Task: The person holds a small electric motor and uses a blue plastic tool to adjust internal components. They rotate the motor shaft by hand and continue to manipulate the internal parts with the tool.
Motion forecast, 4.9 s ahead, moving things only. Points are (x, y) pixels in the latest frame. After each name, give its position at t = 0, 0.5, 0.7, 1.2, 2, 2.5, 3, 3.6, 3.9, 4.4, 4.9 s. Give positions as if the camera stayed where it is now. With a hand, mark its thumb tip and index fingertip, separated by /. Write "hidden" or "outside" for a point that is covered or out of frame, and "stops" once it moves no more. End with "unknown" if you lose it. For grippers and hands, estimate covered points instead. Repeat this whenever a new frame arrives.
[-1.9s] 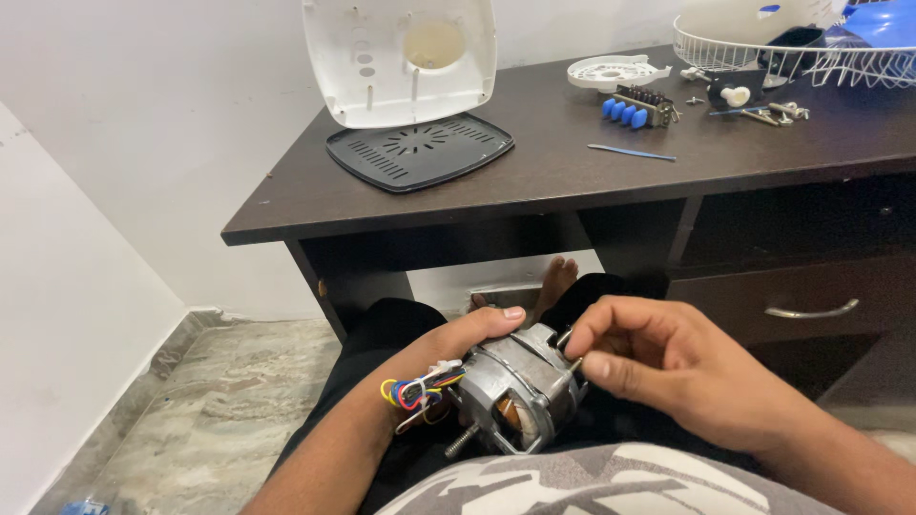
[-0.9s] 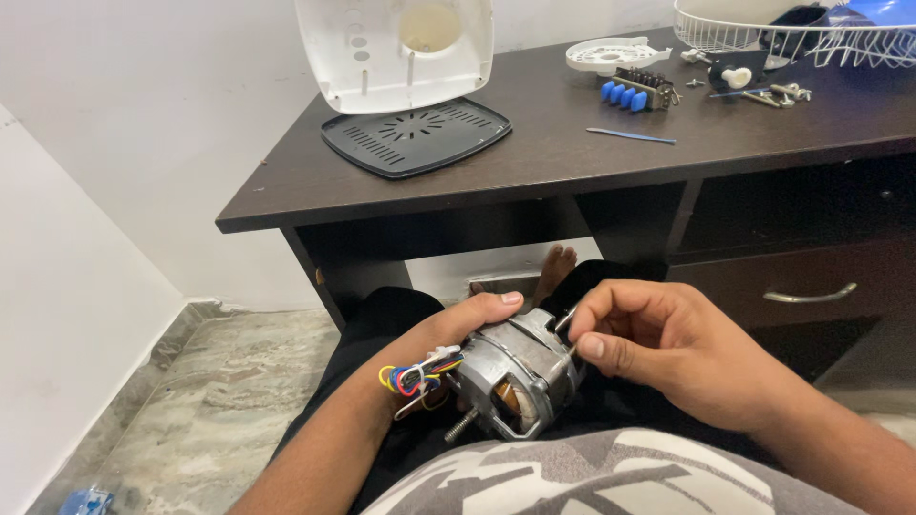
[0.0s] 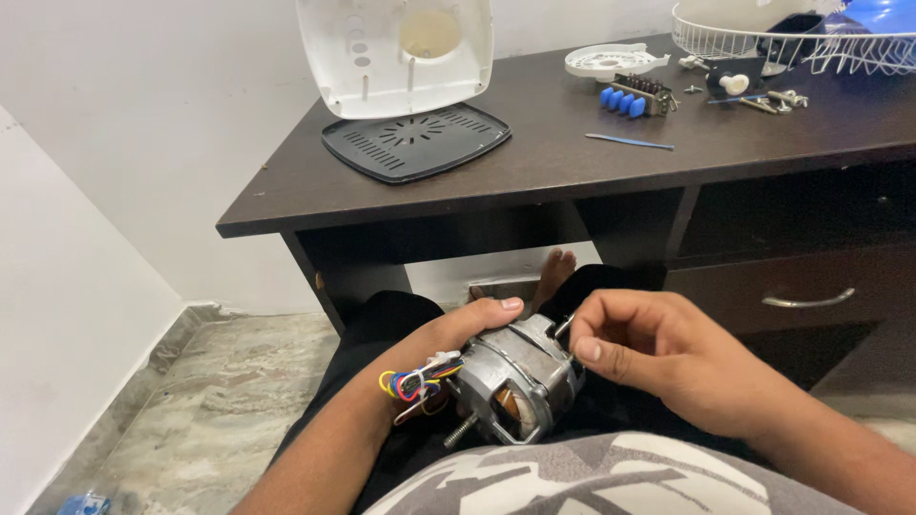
right hand: (583, 345)/(579, 362) (579, 313)/(595, 366) (592, 347)/(587, 362) (583, 327)/(594, 359) (574, 326)/(588, 354) (591, 341)/(581, 346) (583, 358)/(592, 370) (582, 345)/(575, 351) (576, 325)/(577, 356) (579, 328)/(587, 349) (576, 355)/(577, 360)

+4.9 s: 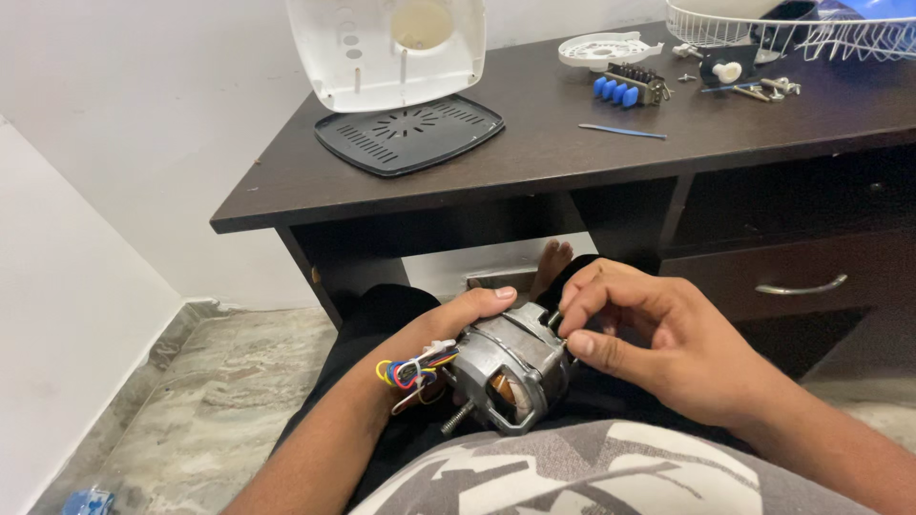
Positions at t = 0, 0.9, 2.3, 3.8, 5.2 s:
right hand: (571, 345)/(572, 350) (580, 341)/(573, 344) (561, 329)/(563, 356) (565, 334)/(572, 361) (571, 325)/(567, 350)

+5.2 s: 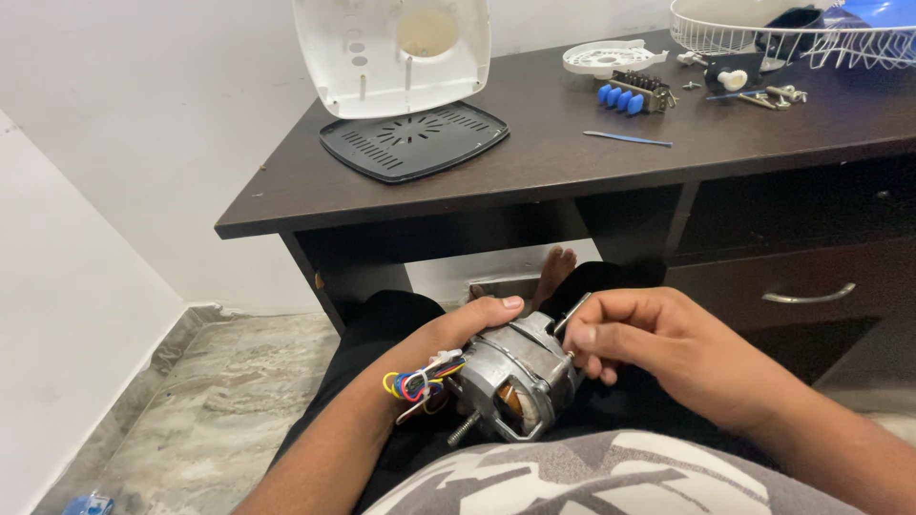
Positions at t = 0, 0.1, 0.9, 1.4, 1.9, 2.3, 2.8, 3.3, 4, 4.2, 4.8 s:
small electric motor: (517, 378) (517, 378) (516, 379) (516, 377) (516, 378) (515, 381) (514, 378) (523, 383) (522, 338) (533, 355) (535, 369)
thin blue flat tool: (628, 137) (628, 137) (628, 137) (628, 137) (628, 137) (628, 137) (628, 137) (628, 137) (617, 162) (613, 182) (637, 337)
long metal screw: (570, 356) (571, 356) (568, 358) hidden hidden hidden hidden hidden (573, 356) (578, 381) (575, 396)
left hand: (509, 301)/(523, 344) (509, 301)/(523, 344) (505, 302)/(515, 346) (507, 303)/(521, 340) (508, 302)/(518, 342) (515, 306)/(528, 344) (513, 344)/(527, 361) (548, 397)/(529, 365) (561, 383)/(510, 286) (569, 410)/(518, 270) (559, 426)/(545, 304)
right hand: (577, 333)/(573, 357) (581, 358)/(572, 363) (580, 361)/(574, 363) (574, 348)/(571, 361) (580, 352)/(577, 366) (565, 344)/(566, 365) (660, 313)/(659, 293) (674, 334)/(678, 332) (651, 190)/(659, 171) (655, 189)/(656, 170) (665, 321)/(667, 302)

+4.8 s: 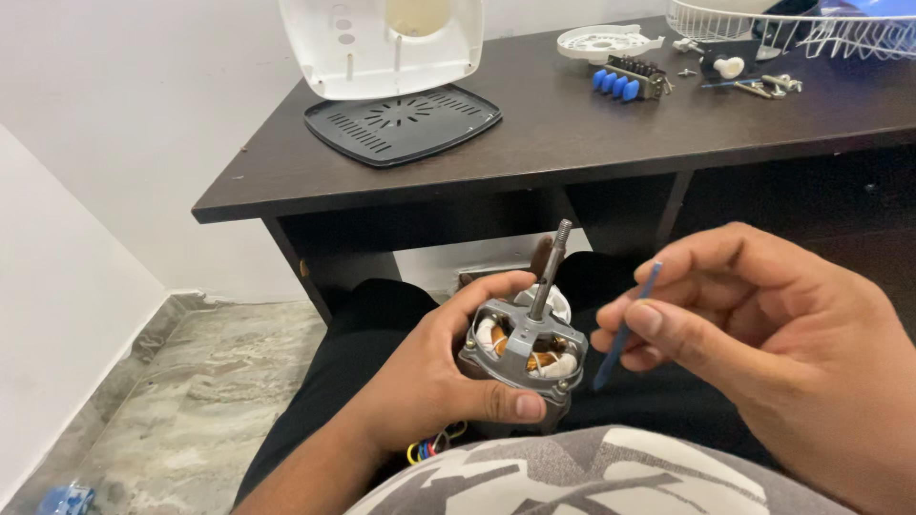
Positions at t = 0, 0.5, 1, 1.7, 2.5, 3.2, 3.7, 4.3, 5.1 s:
small electric motor: (522, 358) (519, 363) (523, 364) (548, 362) (553, 363) (550, 365) (559, 372) (559, 372) (574, 345)
thin blue flat tool: (627, 325) (600, 321) (603, 326) (633, 382) (656, 378) (643, 371) (622, 403) (664, 391) (700, 359)
long metal screw: (563, 385) (562, 382) (566, 386) (595, 399) (602, 401) (599, 402) (602, 417) (606, 422) (624, 404)
left hand: (547, 416)/(533, 291) (544, 399)/(539, 306) (550, 404)/(544, 313) (581, 418)/(560, 327) (590, 424)/(560, 327) (580, 423)/(558, 330) (586, 433)/(567, 334) (588, 440)/(569, 335) (608, 431)/(594, 303)
right hand: (656, 308)/(658, 289) (629, 310)/(627, 268) (626, 322)/(635, 283) (663, 369)/(660, 358) (689, 373)/(689, 369) (674, 368)/(662, 360) (641, 395)/(639, 392) (643, 409)/(649, 387) (655, 367)/(649, 340)

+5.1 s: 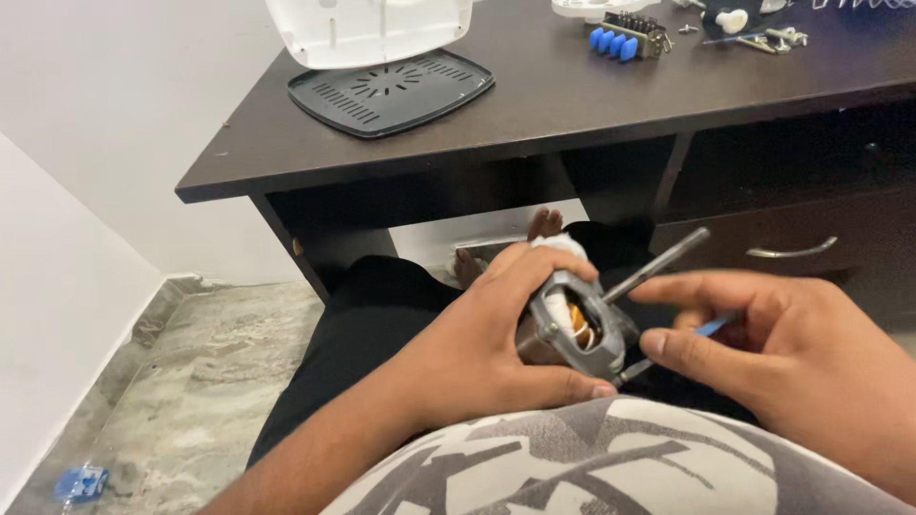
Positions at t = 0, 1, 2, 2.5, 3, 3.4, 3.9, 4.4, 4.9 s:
thin blue flat tool: (694, 335) (665, 357) (670, 366) (686, 360) (671, 361) (676, 358) (668, 354) (640, 347) (637, 350)
long metal screw: (618, 381) (616, 382) (619, 387) (618, 388) (615, 386) (617, 384) (613, 377) (607, 366) (609, 365)
left hand: (602, 407)/(588, 281) (605, 407)/(593, 293) (608, 414)/(596, 297) (606, 416)/(594, 297) (607, 412)/(594, 296) (609, 408)/(594, 296) (599, 397)/(583, 296) (603, 381)/(580, 293) (596, 380)/(579, 291)
right hand: (650, 344)/(644, 318) (672, 386)/(674, 384) (642, 389)/(650, 370) (653, 384)/(672, 371) (663, 384)/(677, 382) (658, 367)/(653, 347) (683, 378)/(683, 368) (684, 350)/(670, 337) (678, 352)/(668, 340)

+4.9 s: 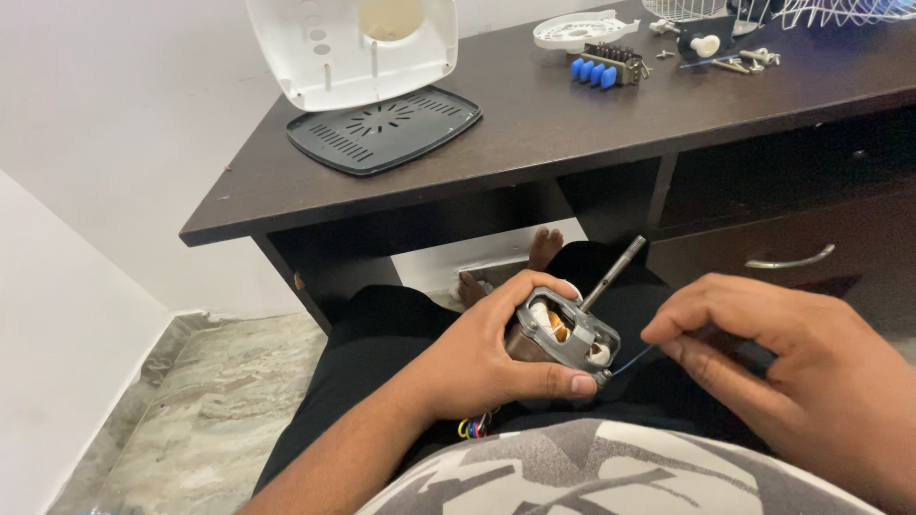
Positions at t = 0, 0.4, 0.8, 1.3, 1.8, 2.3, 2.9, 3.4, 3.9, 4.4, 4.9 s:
small electric motor: (560, 338) (559, 338) (559, 340) (560, 341) (561, 339) (563, 341) (564, 341) (562, 342) (564, 344) (572, 351) (579, 349)
thin blue flat tool: (634, 358) (636, 353) (637, 345) (639, 357) (642, 359) (635, 362) (658, 350) (650, 357) (628, 377) (631, 393) (636, 386)
long metal screw: (604, 375) (602, 376) (601, 380) (603, 379) (604, 378) (606, 382) (604, 383) (603, 384) (606, 388) (610, 400) hidden
left hand: (590, 390)/(572, 303) (590, 392)/(572, 303) (589, 395)/(572, 305) (591, 397)/(574, 307) (591, 399)/(574, 305) (592, 401)/(575, 305) (592, 400)/(576, 304) (591, 403)/(573, 304) (594, 407)/(579, 309) (599, 423)/(590, 313) (604, 423)/(596, 309)
right hand: (674, 358)/(664, 346) (669, 349)/(656, 338) (654, 342)/(661, 331) (666, 348)/(678, 345) (663, 360)/(672, 352) (647, 357)/(653, 359) (646, 361)/(643, 359) (659, 383)/(668, 387) (655, 385)/(648, 374) (670, 413)/(653, 395) (635, 378)/(640, 405)

